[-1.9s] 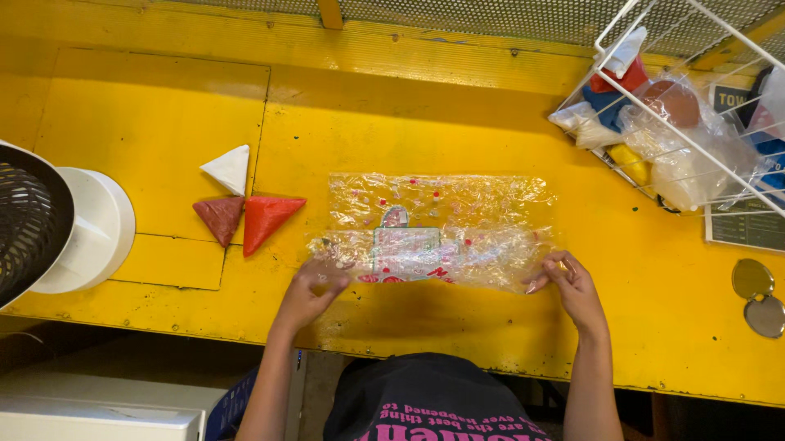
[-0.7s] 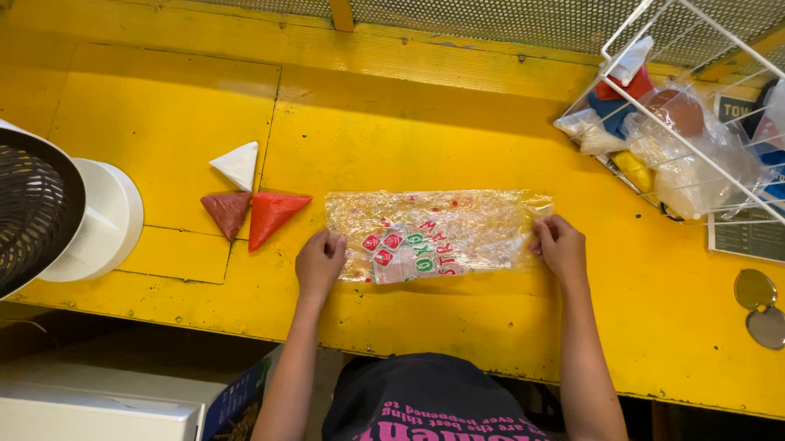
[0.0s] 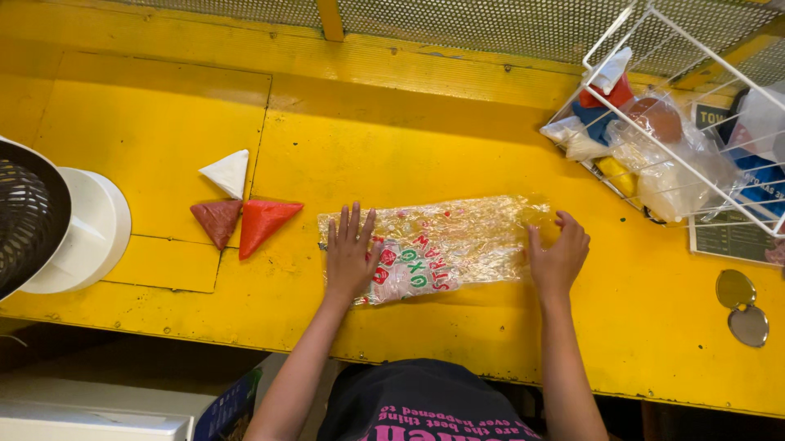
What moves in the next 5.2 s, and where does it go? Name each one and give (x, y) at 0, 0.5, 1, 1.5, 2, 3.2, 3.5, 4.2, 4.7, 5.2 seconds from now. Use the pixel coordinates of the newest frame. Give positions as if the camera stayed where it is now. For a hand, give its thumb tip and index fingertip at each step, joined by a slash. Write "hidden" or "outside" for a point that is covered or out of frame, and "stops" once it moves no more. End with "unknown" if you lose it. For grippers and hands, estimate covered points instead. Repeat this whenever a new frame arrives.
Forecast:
clear printed plastic bag: (435, 249) (438, 247) (436, 249) (432, 249) (425, 259) (414, 269) (421, 264) (424, 258) (430, 251) (434, 250)
left hand: (381, 240)/(372, 208) (386, 244)/(371, 207) (387, 244)/(370, 206) (384, 243)/(368, 205) (387, 245)/(365, 213) (384, 242)/(367, 209) (383, 241)/(365, 209) (366, 237)/(348, 203) (385, 299)/(386, 276) (358, 272)/(348, 270)
right hand: (531, 225)/(557, 214) (389, 243)/(398, 209) (457, 234)/(474, 203) (541, 248)/(562, 230) (545, 252)/(537, 246) (506, 298)/(488, 323) (594, 253)/(579, 247) (460, 250)/(478, 219) (419, 306)/(422, 275) (458, 279)/(466, 278)

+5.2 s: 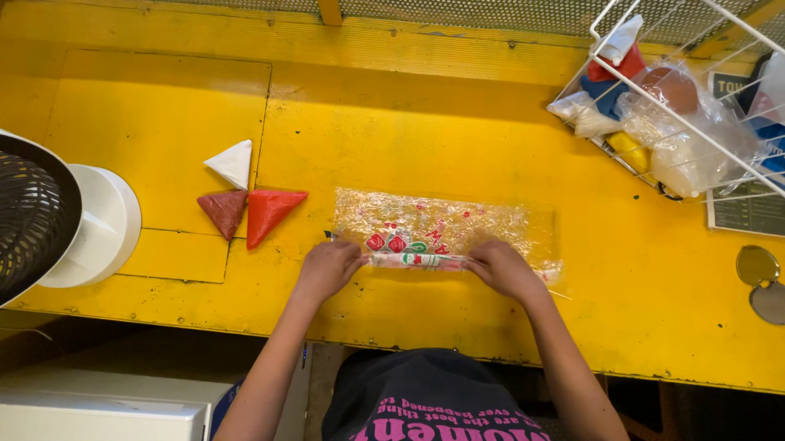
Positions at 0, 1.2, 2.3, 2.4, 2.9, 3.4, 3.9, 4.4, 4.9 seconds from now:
clear printed plastic bag: (442, 235) (443, 232) (430, 217) (431, 216) (448, 216) (449, 219) (446, 218) (450, 214) (419, 170)
left hand: (365, 260)/(356, 258) (358, 250)/(358, 237) (343, 197)/(337, 199) (344, 195)/(337, 198) (418, 219)/(413, 185) (416, 222)/(406, 186) (400, 219)/(375, 176) (379, 231)/(380, 205) (402, 249)/(418, 253)
right hand: (467, 264)/(475, 263) (474, 269)/(480, 246) (481, 202)/(502, 206) (482, 201)/(504, 208) (485, 199)/(499, 194) (422, 240)/(437, 203) (501, 234)/(520, 204) (516, 226)/(529, 195) (439, 277)/(439, 264)

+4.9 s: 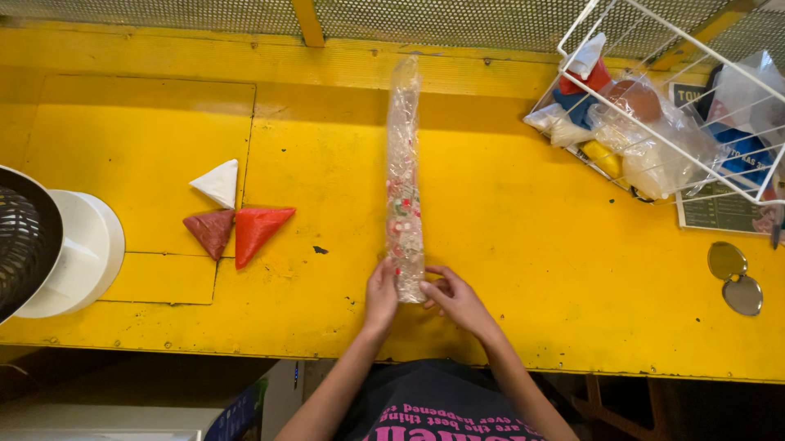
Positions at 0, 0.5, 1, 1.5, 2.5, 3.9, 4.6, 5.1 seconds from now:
clear printed plastic bag: (404, 184) (410, 200) (415, 195) (414, 193) (413, 191) (412, 191) (412, 190) (403, 191)
left hand: (390, 261)/(406, 265) (437, 303)/(436, 260) (427, 309)/(429, 261) (423, 308)/(426, 253) (428, 298)/(428, 255) (428, 299)/(427, 257) (426, 297)/(428, 256) (407, 243)/(427, 220)
right hand: (427, 287)/(427, 275) (441, 290)/(455, 279) (444, 296)/(438, 287) (430, 280)/(431, 272) (430, 280)/(431, 275) (428, 280)/(430, 275) (424, 303)/(428, 272) (428, 304)/(423, 273)

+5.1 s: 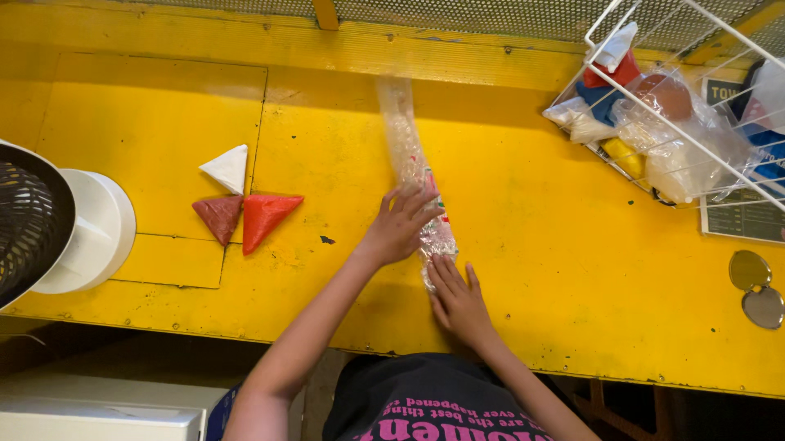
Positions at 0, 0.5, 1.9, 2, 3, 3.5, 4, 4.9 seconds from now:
clear printed plastic bag: (415, 181) (407, 233) (397, 233) (396, 233) (391, 226) (392, 222) (384, 222) (330, 299)
left hand: (416, 234)/(437, 211) (399, 227)/(389, 217) (454, 251)/(426, 214) (447, 246)/(428, 211) (456, 266)/(439, 218) (448, 258)/(440, 219) (443, 261)/(436, 222) (343, 326)/(333, 288)
right hand: (434, 297)/(431, 266) (490, 297)/(479, 279) (488, 263)/(505, 266) (489, 263)/(506, 263) (461, 261)/(466, 243) (462, 259)/(470, 253) (447, 262)/(446, 248) (12, 280)/outside

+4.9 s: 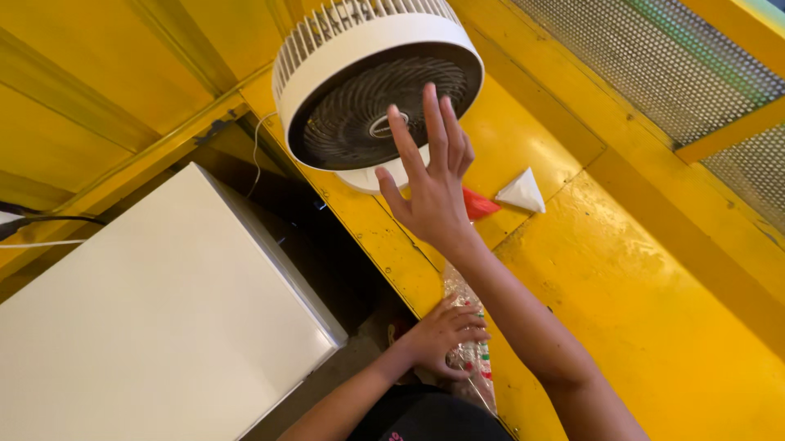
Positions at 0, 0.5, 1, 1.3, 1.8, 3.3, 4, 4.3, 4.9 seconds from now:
clear printed plastic bag: (469, 341) (474, 321) (471, 308) (471, 308) (471, 308) (505, 329) (548, 339) (563, 343) (568, 349)
white desk fan with black grille: (378, 100) (370, 88) (366, 80) (372, 81) (357, 65) (327, 67) stops
left hand: (469, 375)/(486, 337) (474, 375)/(490, 339) (461, 284)/(455, 249) (435, 210)/(401, 177) (410, 183)/(373, 153) (492, 341)/(483, 313) (519, 317)/(517, 306) (530, 336)/(510, 297) (553, 328)/(547, 287)
right hand: (382, 169)/(394, 114) (348, 54)/(332, 2) (341, 25)/outside (361, 38)/outside (344, 30)/outside (508, 349)/(503, 339) (603, 427)/(616, 402) (583, 408)/(592, 388) (555, 414)/(551, 407)

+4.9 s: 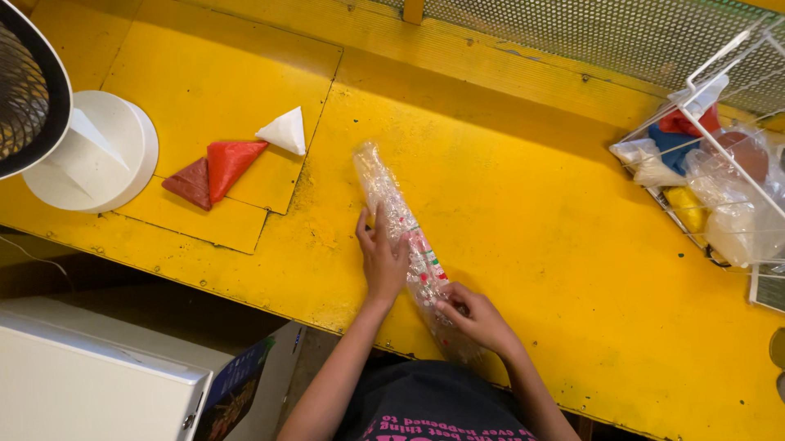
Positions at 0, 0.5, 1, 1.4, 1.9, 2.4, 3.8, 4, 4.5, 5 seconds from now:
clear printed plastic bag: (413, 249) (416, 251) (407, 222) (407, 217) (408, 219) (410, 224) (423, 205) (422, 205) (422, 203) (421, 196)
left hand: (407, 237)/(380, 206) (422, 231)/(411, 193) (447, 257)/(442, 220) (467, 290)/(460, 239) (462, 286)/(460, 241) (470, 294)/(461, 241) (434, 270)/(438, 263) (435, 271)/(438, 267) (427, 277)/(434, 260) (433, 268)/(435, 256)
right hand: (442, 305)/(442, 301) (445, 308)/(460, 306) (473, 296)/(492, 292) (463, 305)/(482, 289) (465, 310)/(473, 308) (486, 310)/(483, 294) (465, 287)/(470, 280) (465, 287)/(465, 278) (472, 290)/(465, 278) (466, 281)/(471, 279)

